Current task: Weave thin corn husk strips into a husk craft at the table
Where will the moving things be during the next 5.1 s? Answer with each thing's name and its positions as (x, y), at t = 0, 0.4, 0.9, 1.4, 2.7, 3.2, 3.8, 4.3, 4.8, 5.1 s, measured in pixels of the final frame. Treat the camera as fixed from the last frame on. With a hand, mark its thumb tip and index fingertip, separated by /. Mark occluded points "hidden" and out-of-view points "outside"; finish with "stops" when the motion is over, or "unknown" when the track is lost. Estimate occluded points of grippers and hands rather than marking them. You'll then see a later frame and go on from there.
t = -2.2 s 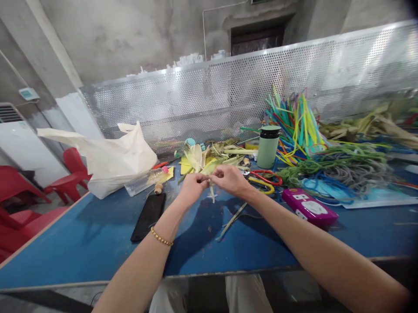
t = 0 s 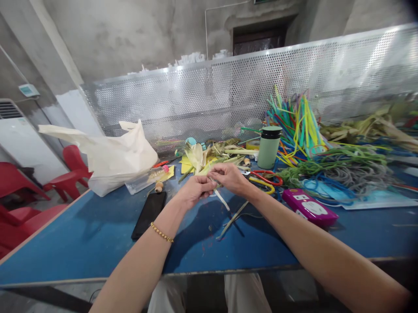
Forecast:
woven corn husk strip craft: (214, 183) (214, 182) (210, 179) (210, 178) stops
left hand: (220, 184)/(211, 189) (218, 183)/(211, 185) (212, 177)/(206, 179) (212, 176)/(205, 180) (210, 176)/(208, 177) (213, 178)/(207, 178) (210, 179)/(205, 179) (210, 180)/(205, 180) (212, 172)/(209, 177) (211, 171)/(206, 179)
right hand: (209, 174)/(212, 181) (210, 171)/(212, 180) (210, 177)/(217, 182) (212, 177)/(217, 182) (210, 176)/(210, 179) (208, 176)/(210, 179) (208, 173)/(212, 177) (208, 172)/(211, 175) (207, 174)/(207, 176) (211, 169)/(206, 168)

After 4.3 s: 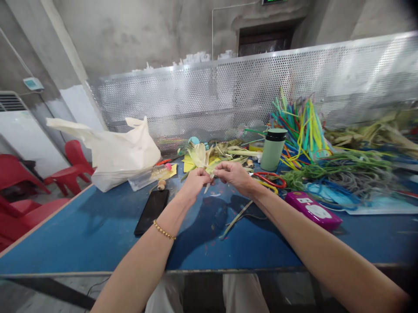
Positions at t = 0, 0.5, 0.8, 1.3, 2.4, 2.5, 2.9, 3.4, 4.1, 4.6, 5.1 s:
left hand: (214, 180)/(209, 179) (217, 172)/(213, 176) (216, 171)/(210, 178) (220, 173)/(215, 185) (215, 173)/(211, 180) (213, 172)/(210, 179) (213, 173)/(207, 180) (211, 174)/(205, 179) (213, 169)/(206, 179) (216, 174)/(207, 181) (215, 174)/(207, 181)
right hand: (213, 172)/(215, 175) (211, 174)/(211, 176) (215, 169)/(210, 168) (215, 172)/(215, 177) (218, 164)/(220, 173) (214, 170)/(221, 181) (210, 180)/(215, 184) (211, 182)/(211, 184) (213, 172)/(218, 178) (215, 173)/(220, 176) (217, 172)/(221, 175)

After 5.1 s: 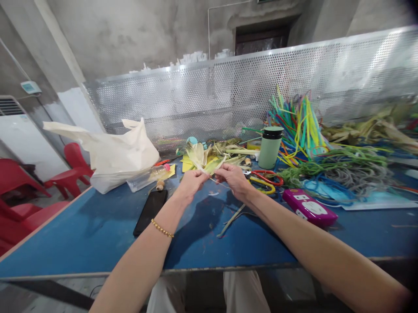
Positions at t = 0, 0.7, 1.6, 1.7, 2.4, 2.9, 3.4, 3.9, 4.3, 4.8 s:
left hand: (212, 174)/(204, 180) (209, 174)/(207, 174) (211, 178)/(208, 180) (210, 177)/(207, 179) (207, 180)/(204, 182) (207, 179)/(207, 180) (207, 177)/(206, 180) stops
right hand: (213, 172)/(218, 174) (210, 169)/(216, 175) (208, 175)/(211, 179) (207, 176)/(210, 179) (207, 176)/(212, 181) (208, 173)/(212, 181) (206, 177)/(212, 181) (208, 183)/(215, 183) (208, 178)/(213, 184) (208, 175)/(216, 181)

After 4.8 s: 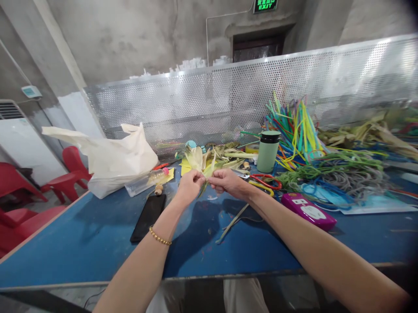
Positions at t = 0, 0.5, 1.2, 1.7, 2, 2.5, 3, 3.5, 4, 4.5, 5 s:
left hand: (204, 179)/(203, 181) (206, 176)/(207, 177) (211, 178)/(206, 183) (212, 182)/(204, 187) (215, 189)/(212, 192) (212, 187)/(213, 188) (215, 184)/(211, 189) (215, 186)/(213, 189) (213, 183)/(209, 188) (209, 186)/(206, 190) (209, 185)/(206, 187)
right hand: (206, 179)/(214, 185) (206, 175)/(212, 182) (207, 176)/(211, 178) (208, 175)/(210, 176) (209, 180)/(209, 180) (210, 176)/(213, 181) (211, 175)/(214, 180) (211, 176)/(213, 180) (215, 167)/(215, 167) (211, 184)/(212, 189) (212, 182)/(216, 189)

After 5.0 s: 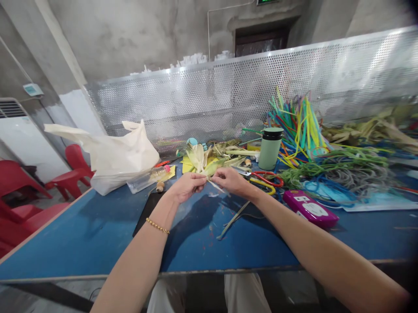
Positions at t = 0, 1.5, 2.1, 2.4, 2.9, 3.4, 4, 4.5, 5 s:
left hand: (210, 182)/(207, 184) (211, 179)/(205, 183) (214, 185)/(213, 186) (213, 184)/(212, 184) (212, 181)/(211, 180) (209, 181)/(209, 183) (209, 178)/(207, 180) (205, 172)/(205, 174) (209, 175)/(209, 178)
right hand: (213, 180)/(217, 186) (210, 182)/(211, 187) (211, 177)/(213, 179) (211, 174)/(215, 178) (212, 171)/(212, 179) (211, 180)/(211, 182) (213, 175)/(212, 177) (207, 174)/(209, 178) (210, 181)/(213, 183)

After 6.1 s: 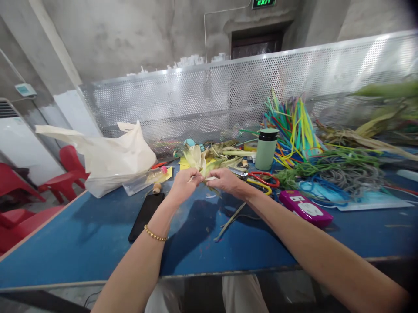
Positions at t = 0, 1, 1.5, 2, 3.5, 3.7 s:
left hand: (202, 178)/(201, 184) (205, 172)/(202, 180) (211, 177)/(211, 177) (207, 173)/(204, 178) (209, 182)/(202, 184) (209, 183)/(204, 185)
right hand: (208, 184)/(209, 186) (207, 176)/(210, 181) (209, 169)/(211, 173) (207, 175)/(208, 178) (207, 180)/(209, 183) (204, 178)/(205, 180)

